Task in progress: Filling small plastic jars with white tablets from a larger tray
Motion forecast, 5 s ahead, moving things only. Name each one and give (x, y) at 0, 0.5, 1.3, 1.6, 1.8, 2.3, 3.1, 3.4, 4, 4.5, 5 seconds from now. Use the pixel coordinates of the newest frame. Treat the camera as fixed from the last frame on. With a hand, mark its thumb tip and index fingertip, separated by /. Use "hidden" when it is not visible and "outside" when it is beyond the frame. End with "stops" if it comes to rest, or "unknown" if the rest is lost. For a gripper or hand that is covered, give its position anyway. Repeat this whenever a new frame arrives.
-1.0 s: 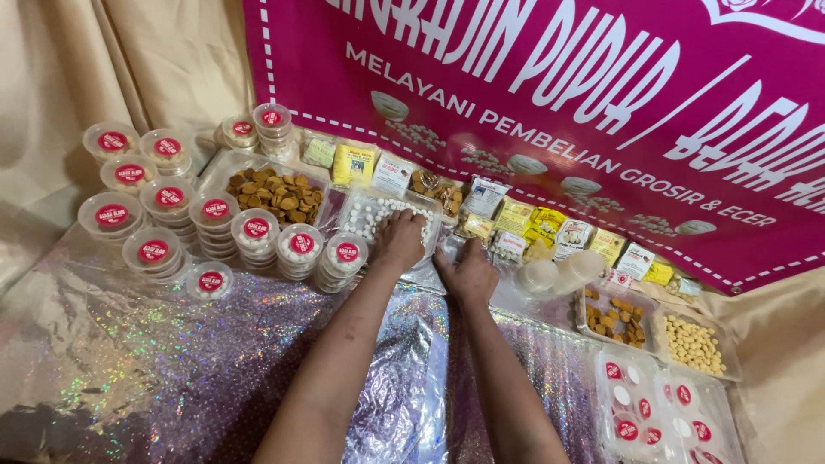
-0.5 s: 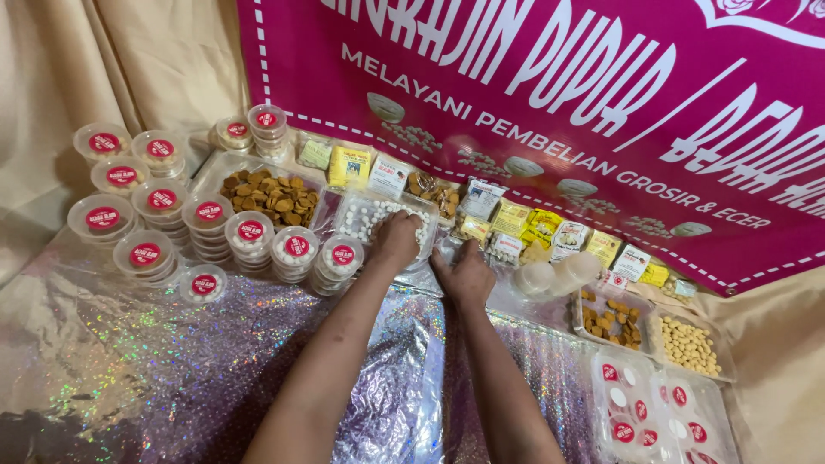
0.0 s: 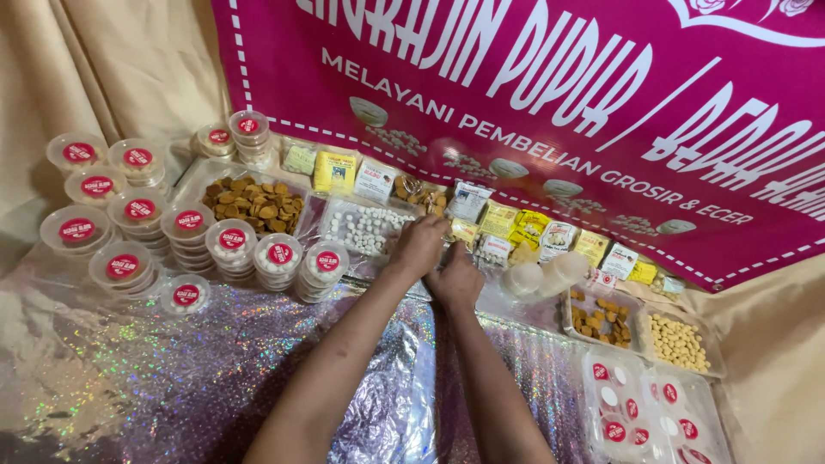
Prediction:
left hand: (440, 244)/(447, 233) (446, 256)/(451, 250) (436, 258)/(443, 249) (430, 250)/(437, 243) (419, 247)/(424, 239) (390, 237)/(386, 233) (391, 247)/(385, 237) (390, 248)/(385, 236) (387, 246)/(386, 234) (383, 242)/(385, 235) (394, 234)/(395, 225)

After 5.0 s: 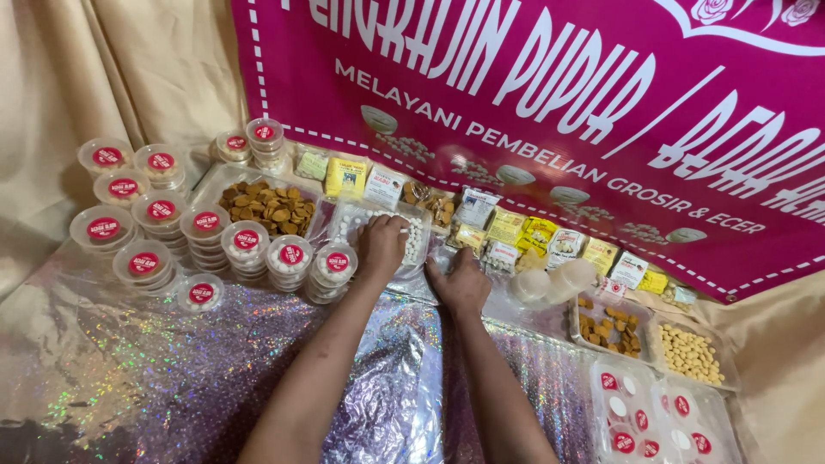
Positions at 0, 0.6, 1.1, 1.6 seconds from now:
handful of white tablets: (404, 231) (446, 257) (447, 258) hidden
left hand: (404, 237)/(404, 228) (445, 262)/(446, 257) (445, 262)/(445, 255) (425, 251)/(428, 244)
right hand: (425, 259)/(454, 265) (441, 264)/(455, 262) (440, 264)/(454, 263) (425, 261)/(453, 263)

